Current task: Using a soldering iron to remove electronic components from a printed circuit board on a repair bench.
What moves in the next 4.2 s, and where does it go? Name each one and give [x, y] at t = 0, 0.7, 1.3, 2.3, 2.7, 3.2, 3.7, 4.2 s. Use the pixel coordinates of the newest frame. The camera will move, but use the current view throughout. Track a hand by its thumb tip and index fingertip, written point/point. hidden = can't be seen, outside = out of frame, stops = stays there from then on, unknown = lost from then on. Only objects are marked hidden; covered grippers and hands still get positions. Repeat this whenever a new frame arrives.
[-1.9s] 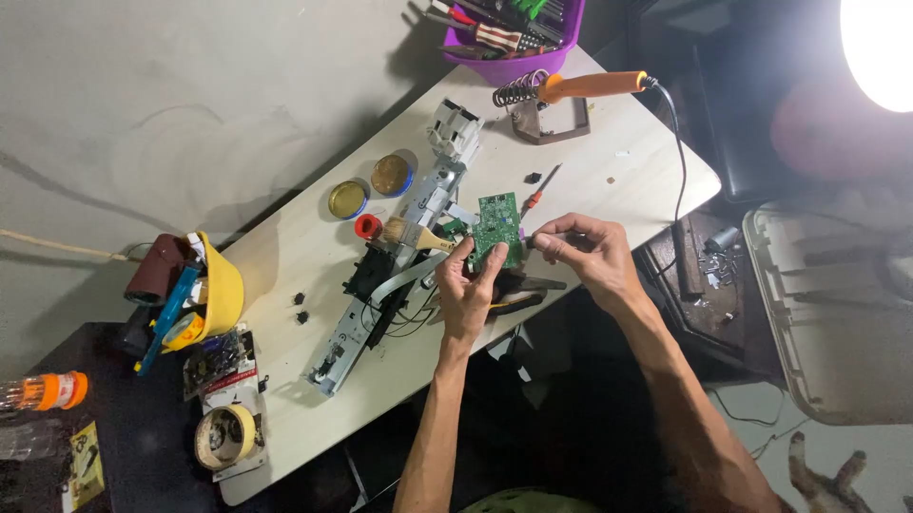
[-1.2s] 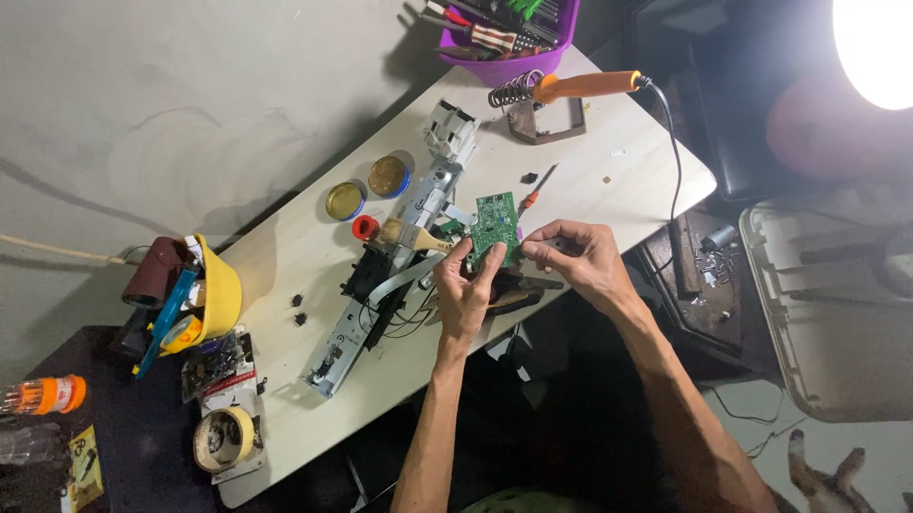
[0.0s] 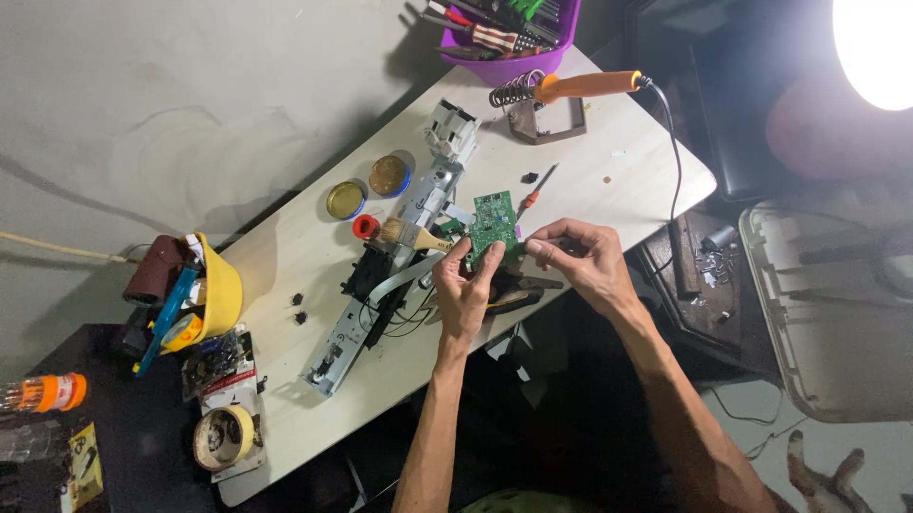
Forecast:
green circuit board: [494, 225] [492, 226] [490, 227] [481, 223] [477, 224] [475, 231] stops
left hand: [507, 247]/[506, 247] [510, 245]/[505, 252] [504, 248]/[501, 247] [500, 248]/[497, 249] [491, 242]/[490, 242] stops
right hand: [526, 243]/[528, 243] [522, 244]/[522, 243] [523, 244]/[524, 246] [534, 235]/[533, 236] [532, 236]/[526, 219] [524, 239]/[533, 237] [514, 254]/[522, 233] [515, 249]/[522, 244]

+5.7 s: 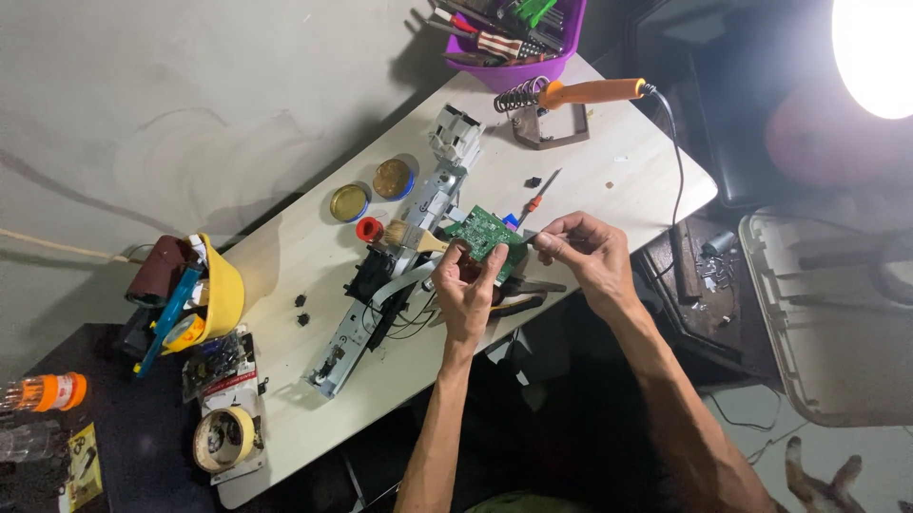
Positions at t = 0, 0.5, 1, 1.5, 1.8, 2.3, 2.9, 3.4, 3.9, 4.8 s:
flat metal blade: [529, 237] [520, 243] [524, 244] [530, 239] [525, 244] [528, 244] [539, 240] [566, 230] [525, 241] [515, 231]
left hand: [506, 246]/[496, 242] [507, 242]/[496, 249] [511, 243]/[499, 241] [513, 242]/[502, 253] [510, 239]/[498, 254] [513, 239]/[499, 252] [516, 241]/[498, 256] [488, 242]/[476, 259] stops
right hand: [534, 237]/[541, 237] [525, 244]/[532, 243] [528, 244]/[533, 244] [537, 237]/[542, 235] [532, 243]/[536, 239] [533, 241]/[538, 239] [543, 236]/[548, 231] [563, 230]/[573, 222] [526, 251]/[534, 231] [515, 233]/[522, 227]

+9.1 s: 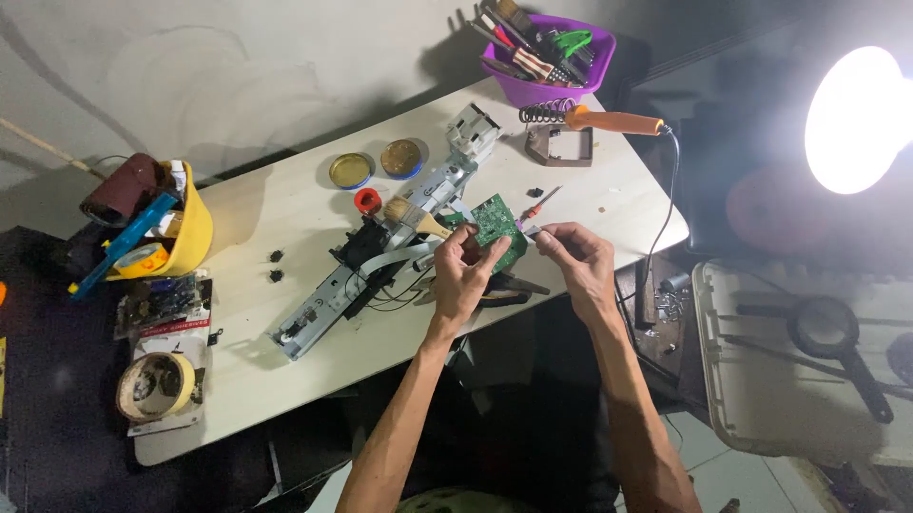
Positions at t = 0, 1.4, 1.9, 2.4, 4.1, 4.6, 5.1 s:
left hand: [505, 240]/[491, 247] [506, 240]/[489, 251] [506, 241]/[490, 250] [506, 241]/[491, 251] [509, 243]/[503, 231] [509, 238]/[504, 227] [503, 250]/[501, 241]

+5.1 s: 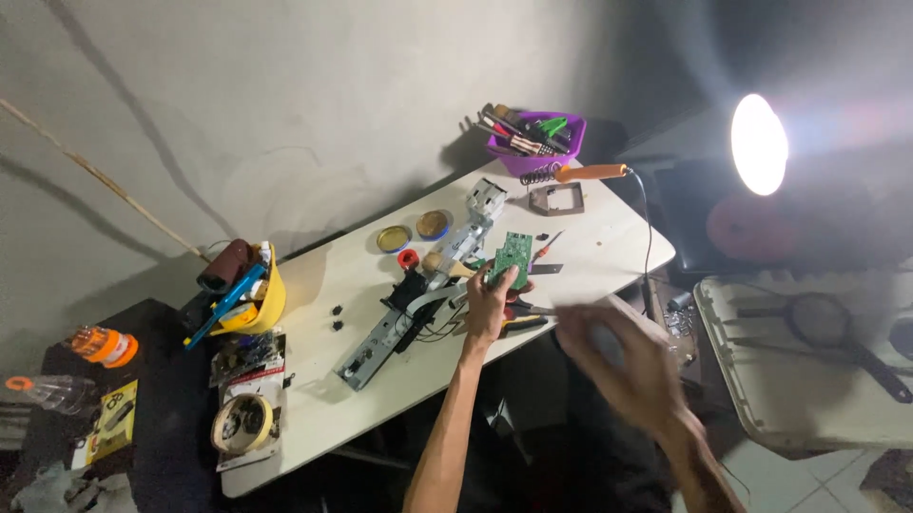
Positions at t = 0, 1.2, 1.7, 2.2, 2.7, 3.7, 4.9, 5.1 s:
green circuit board: [512, 259] [529, 248] [528, 246] [533, 247] [526, 246] [492, 250] [512, 249] [513, 246]
orange soldering iron: [581, 172] [581, 172] [581, 172] [583, 173] [615, 208] [449, 196] [607, 260] [613, 266]
left hand: [518, 264]/[516, 261] [518, 276]/[519, 265] [518, 264]/[522, 261] [526, 267]/[525, 259] [513, 262]/[514, 256] [482, 261]/[488, 255] [504, 256]/[504, 252] [507, 260]/[504, 252]
right hand: [558, 347]/[564, 320] [521, 274]/[551, 215] [561, 227]/[584, 199] [585, 168]/[590, 161] [617, 200]/[618, 193] [437, 200]/[440, 189] [630, 254]/[613, 249] [637, 260]/[621, 254]

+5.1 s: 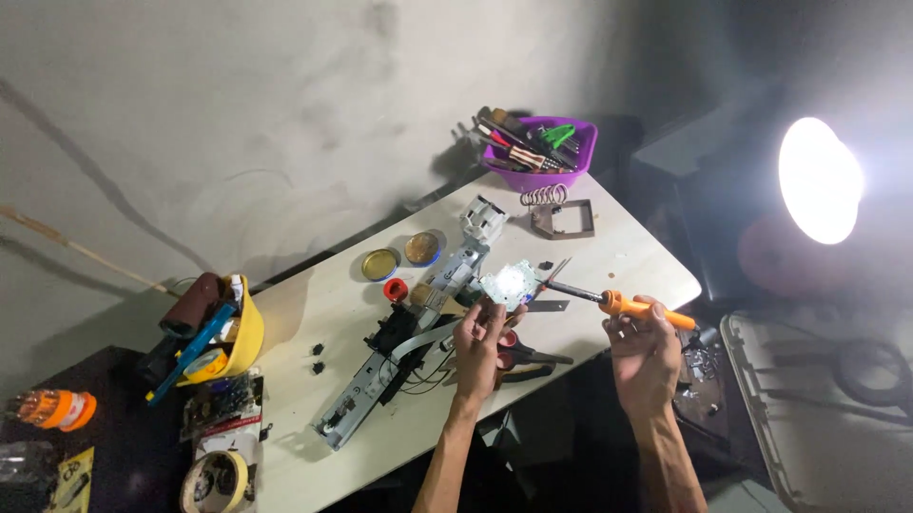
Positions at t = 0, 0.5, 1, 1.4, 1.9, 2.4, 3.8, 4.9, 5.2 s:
orange soldering iron: [629, 306] [633, 302] [625, 285] [618, 291] [621, 293] [617, 292] [614, 293] [619, 301] [617, 304]
right hand: [658, 306]/[639, 294] [657, 306]/[643, 294] [638, 294]/[635, 278] [631, 300]/[626, 281] [635, 301]/[627, 283] [633, 300]/[625, 282] [631, 299]/[623, 279] [620, 299]/[622, 284] [615, 303]/[611, 288]

